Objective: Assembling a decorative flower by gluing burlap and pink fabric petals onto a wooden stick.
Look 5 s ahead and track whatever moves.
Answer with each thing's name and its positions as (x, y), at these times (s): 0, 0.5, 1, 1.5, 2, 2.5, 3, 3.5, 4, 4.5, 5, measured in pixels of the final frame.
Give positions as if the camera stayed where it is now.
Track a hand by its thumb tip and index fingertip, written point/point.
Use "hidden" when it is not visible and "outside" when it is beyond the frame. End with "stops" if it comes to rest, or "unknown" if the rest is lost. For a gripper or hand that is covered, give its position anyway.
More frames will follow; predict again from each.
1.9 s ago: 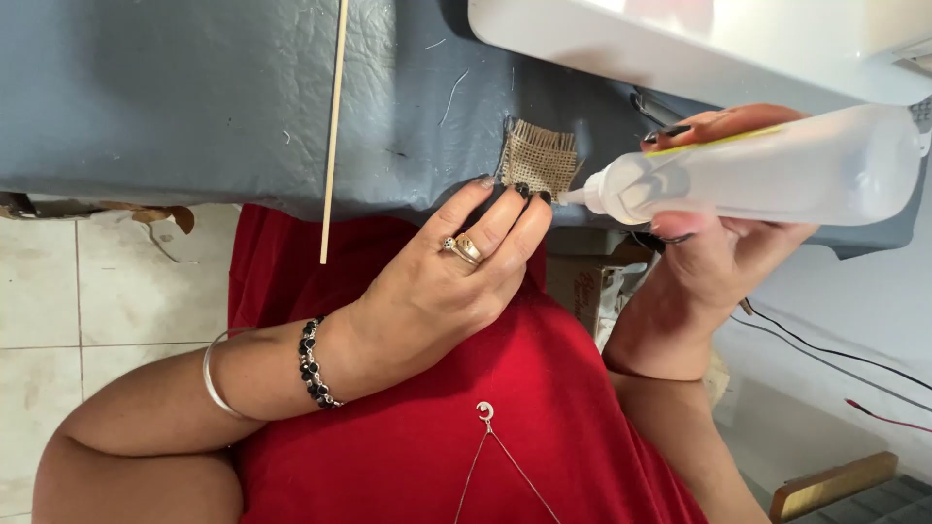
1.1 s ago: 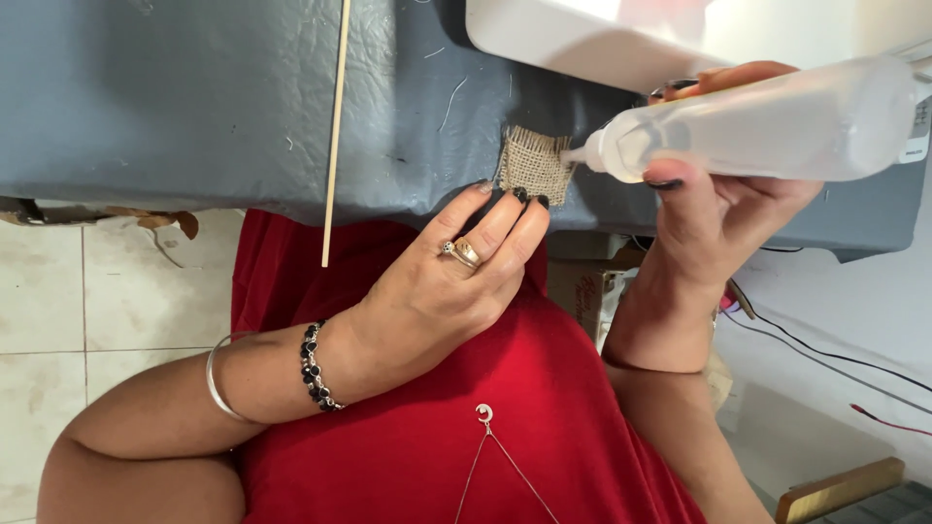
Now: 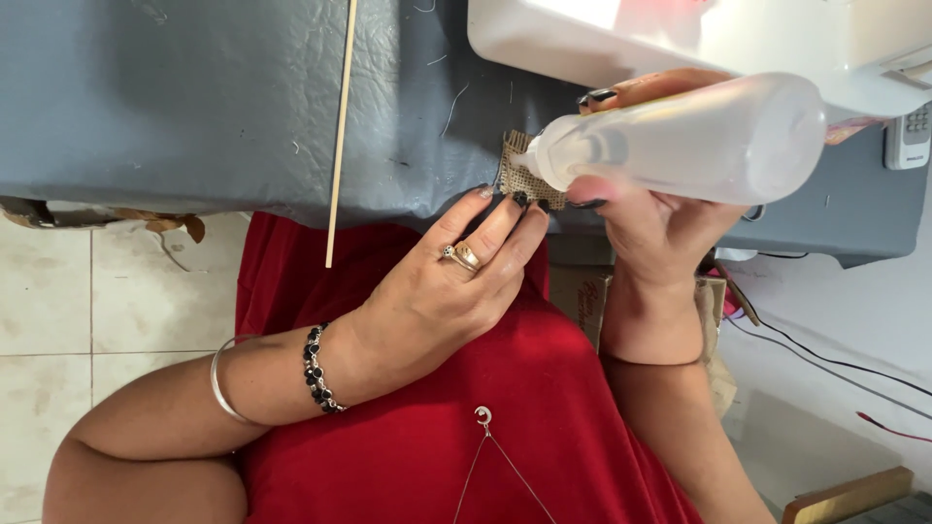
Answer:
translucent plastic glue bottle: (684, 143) (718, 154) (677, 146) (677, 168) (673, 169) (719, 129) (700, 172) (706, 176) (711, 187) (746, 196) (712, 192)
right hand: (578, 187)/(708, 68) (613, 188)/(712, 96) (570, 185)/(744, 68) (573, 224)/(656, 104) (574, 222)/(664, 102) (608, 164)/(697, 71) (596, 209)/(704, 109) (595, 200)/(817, 99) (617, 210)/(861, 132) (646, 226)/(814, 126) (616, 227)/(709, 138)

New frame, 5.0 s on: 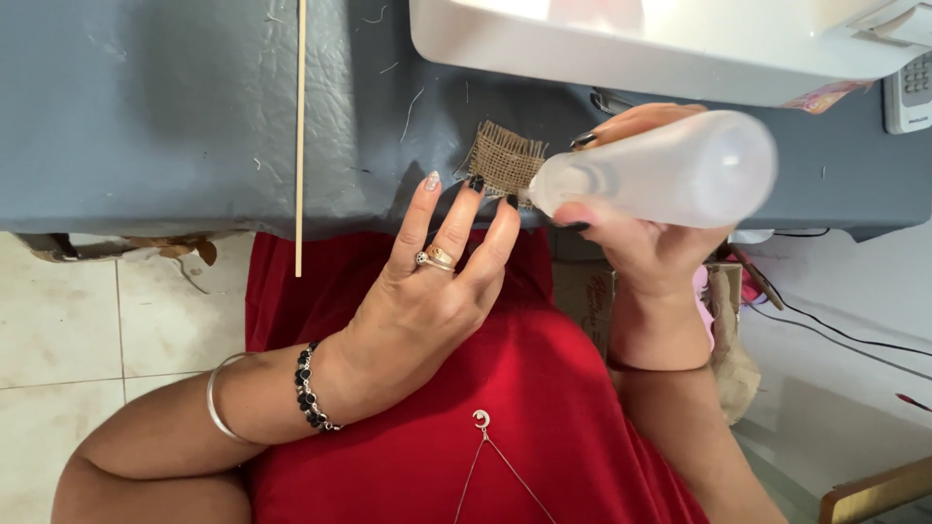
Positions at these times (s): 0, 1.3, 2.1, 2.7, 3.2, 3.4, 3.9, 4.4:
small frayed burlap piece: (504, 162) (503, 158) (503, 158) (503, 158) (503, 158) (501, 158) (480, 184) (478, 198)
thin wooden stick: (300, 119) (300, 119) (300, 119) (300, 119) (229, 115) (321, 94) (426, 221) (422, 312)
left hand: (488, 254)/(502, 228) (501, 290)/(517, 262) (279, 202)/(296, 200) outside/(233, 15) outside/(137, 20) (299, 173)/(295, 128) (409, 248)/(449, 190) (394, 303)/(435, 278)

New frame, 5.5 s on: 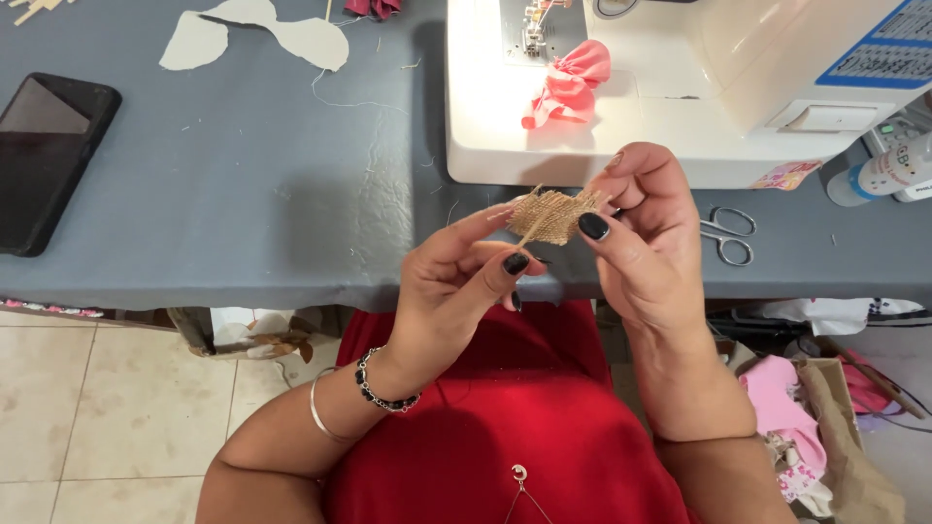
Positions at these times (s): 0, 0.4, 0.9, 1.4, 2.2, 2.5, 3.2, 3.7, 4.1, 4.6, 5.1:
small frayed burlap piece: (553, 217) (556, 216) (556, 233) (558, 238) (552, 257) (549, 265) (550, 292) (546, 288) (550, 284) stops
thin wooden stick: (526, 240) (517, 244) (513, 255) (377, 314) (451, 290) (456, 291) (451, 302) (392, 311) (390, 290) (382, 285) (375, 285)
left hand: (513, 267)/(515, 214) (507, 262)/(513, 234) (504, 270)/(511, 241) (491, 256)/(519, 243) (514, 269)/(513, 249) (501, 268)/(507, 260) (507, 281)/(519, 284) (493, 271)/(495, 300) (484, 278)/(525, 279) (496, 277)/(504, 285) (508, 278)/(491, 301)
right hand: (590, 222)/(617, 174) (602, 227)/(619, 179) (579, 261)/(562, 213) (544, 257)/(546, 226) (536, 257)/(538, 248) (542, 272)/(537, 244) (535, 303)/(545, 289) (522, 290)/(534, 271) (520, 288)/(537, 270) (523, 283)/(543, 281) (526, 299)/(538, 289)

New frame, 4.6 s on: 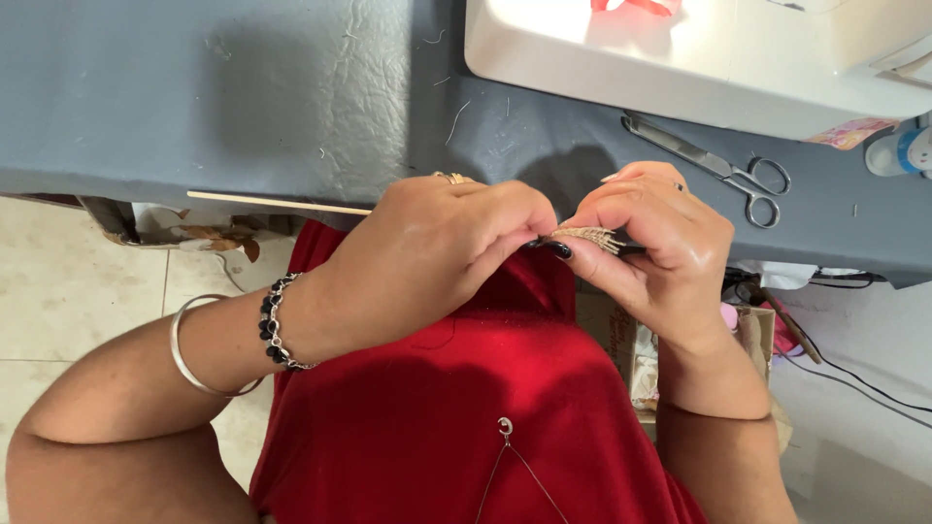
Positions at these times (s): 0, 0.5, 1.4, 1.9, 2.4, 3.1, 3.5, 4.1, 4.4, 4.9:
small frayed burlap piece: (582, 237) (582, 240) (575, 246) (552, 238) (587, 247) (556, 253) (557, 259) (565, 256) (574, 269) (553, 254)
thin wooden stick: (370, 214) (360, 212) (352, 213) (341, 220) (352, 241) (402, 270) (426, 283) (454, 272) (468, 266) (419, 278)
left hand: (525, 224)/(533, 235) (540, 226)/(512, 252) (526, 224)/(482, 264) (529, 224)/(493, 258) (550, 247)/(539, 238) (518, 270)/(529, 273) (522, 272)/(529, 281) (517, 271)/(534, 274) (527, 277)/(547, 277) (512, 260)/(525, 255)
right hand: (555, 234)/(579, 234) (555, 254)/(570, 243) (580, 316)/(585, 318) (550, 257)/(554, 230) (564, 253)/(571, 240) (537, 272)/(538, 247) (547, 270)/(533, 258) (552, 263)/(541, 257) (556, 270)/(547, 269) (536, 274)/(541, 233)

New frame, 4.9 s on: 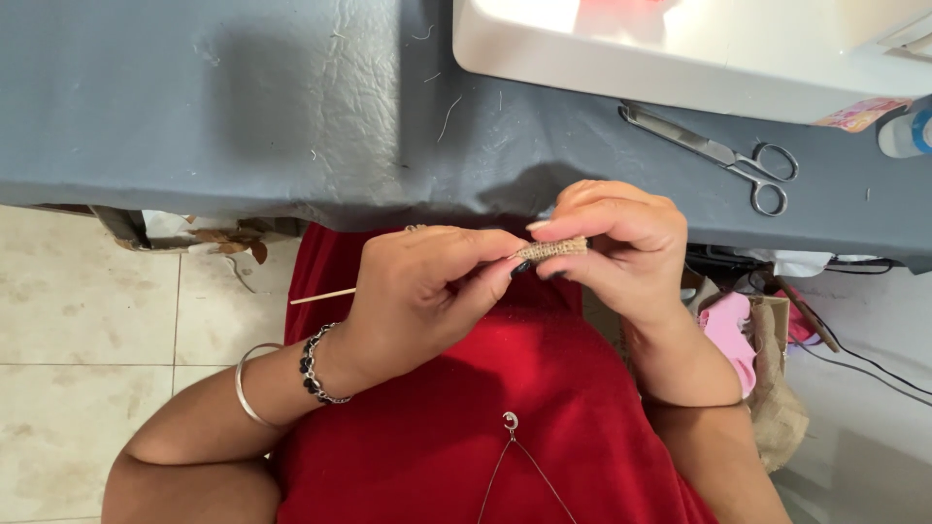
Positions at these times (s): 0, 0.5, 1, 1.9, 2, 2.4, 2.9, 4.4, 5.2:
small frayed burlap piece: (550, 250) (545, 239) (550, 255) (526, 251) (527, 251) (527, 253) (524, 253) (537, 255) (562, 247)
thin wooden stick: (415, 278) (417, 274) (419, 275) (412, 270) (416, 268) (418, 280) (427, 286) (431, 288) (453, 281)
left hand: (509, 257)/(522, 252) (502, 254)/(510, 247) (512, 268)/(530, 246) (492, 256)/(508, 242) (495, 259)/(509, 241) (500, 261)/(512, 244) (495, 262)/(510, 250) (508, 272)/(519, 249) (525, 295)/(515, 227)
right hand: (534, 271)/(538, 229) (546, 306)/(563, 173) (552, 255)/(542, 246) (557, 311)/(574, 269) (522, 276)/(562, 248) (546, 266)/(527, 276) (562, 244)/(641, 256) (546, 278)/(624, 226) (566, 251)/(620, 213)

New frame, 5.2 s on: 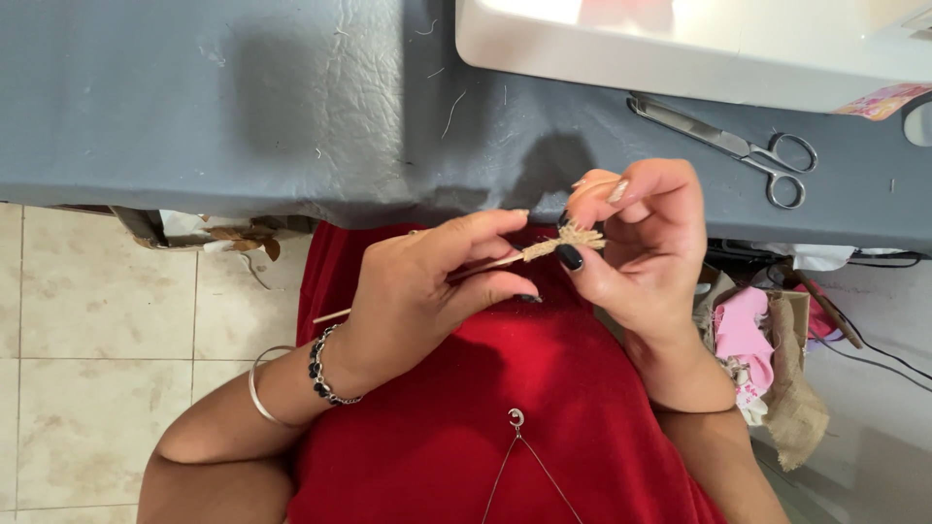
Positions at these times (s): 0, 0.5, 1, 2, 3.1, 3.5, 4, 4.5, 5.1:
small frayed burlap piece: (565, 242) (553, 255) (542, 238) (537, 297) (518, 278) (529, 288) (514, 204) (522, 208) (521, 210)
thin wooden stick: (456, 277) (439, 284) (440, 271) (392, 229) hidden hidden hidden hidden hidden
left hand: (529, 290)/(518, 221) (513, 266)/(525, 263) (507, 253)/(518, 250) (498, 269)/(517, 272) (490, 281)/(500, 295) (501, 288)/(505, 305) (479, 232)/(487, 244) (485, 236)/(493, 222) (487, 237)/(496, 219)
right hand: (569, 246)/(623, 206) (563, 283)/(628, 191) (568, 271)/(576, 262) (571, 281)/(566, 265) (557, 262)/(541, 234) (544, 259)/(518, 265) (634, 196)/(621, 185) (508, 250)/(531, 231) (553, 215)/(544, 214)

